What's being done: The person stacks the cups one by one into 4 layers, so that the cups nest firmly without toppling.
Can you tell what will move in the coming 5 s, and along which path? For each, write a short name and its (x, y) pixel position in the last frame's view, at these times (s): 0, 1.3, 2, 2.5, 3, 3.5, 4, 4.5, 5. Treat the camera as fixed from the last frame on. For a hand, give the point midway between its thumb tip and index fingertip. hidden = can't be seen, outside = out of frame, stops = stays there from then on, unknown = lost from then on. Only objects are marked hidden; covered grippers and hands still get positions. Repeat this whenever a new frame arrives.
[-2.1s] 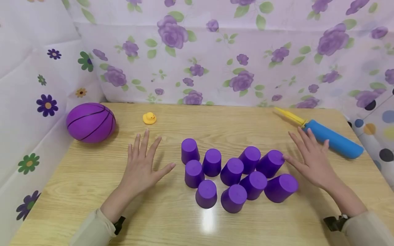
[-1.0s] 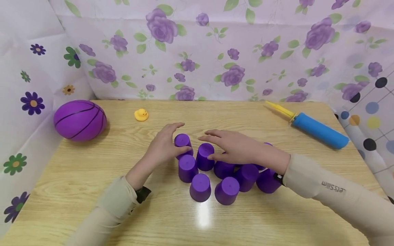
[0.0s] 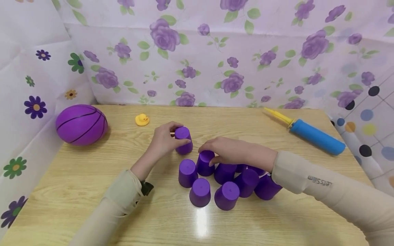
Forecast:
purple plastic cup: (183, 139) (188, 129) stops
purple plastic cup: (206, 163) (205, 162) (206, 163) (210, 143) (209, 129) (204, 130) (207, 131) stops
left hand: (185, 133) (186, 119) (189, 130) (189, 163) stops
right hand: (202, 157) (202, 158) (202, 158) (209, 137) (208, 124) (202, 125) (207, 123) (229, 133) (250, 137)

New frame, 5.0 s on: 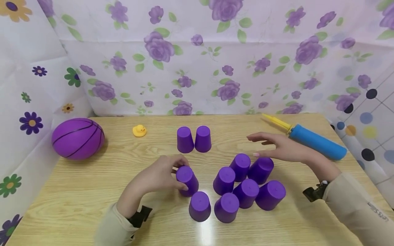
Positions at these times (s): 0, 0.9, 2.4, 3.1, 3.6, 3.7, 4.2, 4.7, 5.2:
purple plastic cup: (187, 181) (211, 142) (221, 139) stops
purple plastic cup: (261, 169) (261, 169) (261, 169) (262, 167) (278, 157) (276, 154) (255, 142) (246, 136) (242, 138)
left hand: (187, 176) (210, 136) (221, 133) (216, 127) (207, 159) (210, 170) (207, 194) (204, 199) (202, 200)
right hand: (248, 145) (264, 153) (259, 164) (261, 162) (277, 152) (275, 150) (254, 136) (243, 131) (238, 133)

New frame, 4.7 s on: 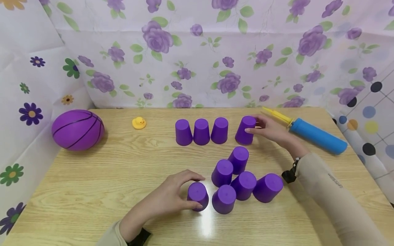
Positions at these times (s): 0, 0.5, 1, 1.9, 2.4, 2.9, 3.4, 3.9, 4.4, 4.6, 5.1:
purple plastic cup: (246, 131) (241, 132) (238, 132) stops
purple plastic cup: (198, 196) (197, 195) (197, 194) (197, 194) (196, 193) (187, 163) (183, 125) (186, 114) (190, 114) stops
left hand: (202, 191) (200, 193) (199, 191) (199, 191) (198, 191) (188, 161) (184, 123) (186, 110) (189, 110) stops
right hand: (242, 125) (238, 127) (235, 129) (252, 130) (257, 156) (262, 177) (262, 185) stops

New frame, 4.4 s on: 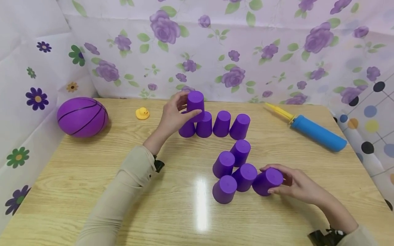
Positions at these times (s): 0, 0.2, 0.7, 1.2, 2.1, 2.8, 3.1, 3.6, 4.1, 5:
purple plastic cup: (268, 182) (268, 182) (268, 182) (268, 182) (283, 164) (284, 112) (264, 105) (245, 97) (225, 101) (213, 107)
left hand: (194, 103) (196, 103) (194, 102) (189, 105) (234, 159) (229, 164) (228, 164) (227, 164) stops
right hand: (262, 178) (261, 178) (262, 179) (263, 178) (279, 161) (280, 111) (261, 101) (241, 92) (222, 95) (210, 100)

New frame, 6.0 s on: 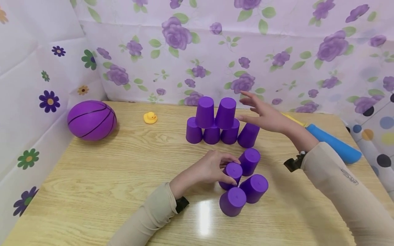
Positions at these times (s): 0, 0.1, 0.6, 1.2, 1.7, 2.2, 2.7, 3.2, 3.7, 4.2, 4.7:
purple plastic cup: (231, 175) (232, 175) (232, 175) (231, 171) (229, 159) (229, 147) (241, 131) (252, 110) (253, 108) (250, 112) (248, 113)
left hand: (235, 173) (235, 172) (236, 173) (235, 166) (229, 155) (227, 144) (239, 127) (255, 103) (257, 103) (253, 106) (251, 106)
right hand: (236, 104) (240, 105) (255, 122) (255, 153) (252, 155) (247, 156) (247, 158) stops

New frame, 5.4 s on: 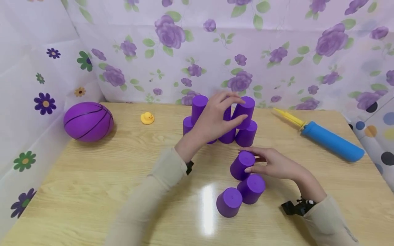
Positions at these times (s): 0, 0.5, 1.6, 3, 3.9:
purple plastic cup: (242, 165) (244, 164) (246, 159) (244, 146) (245, 111)
left hand: (242, 111) (252, 169) (257, 192) (253, 191) (252, 191)
right hand: (239, 158) (242, 157) (242, 156) (244, 140) (246, 104)

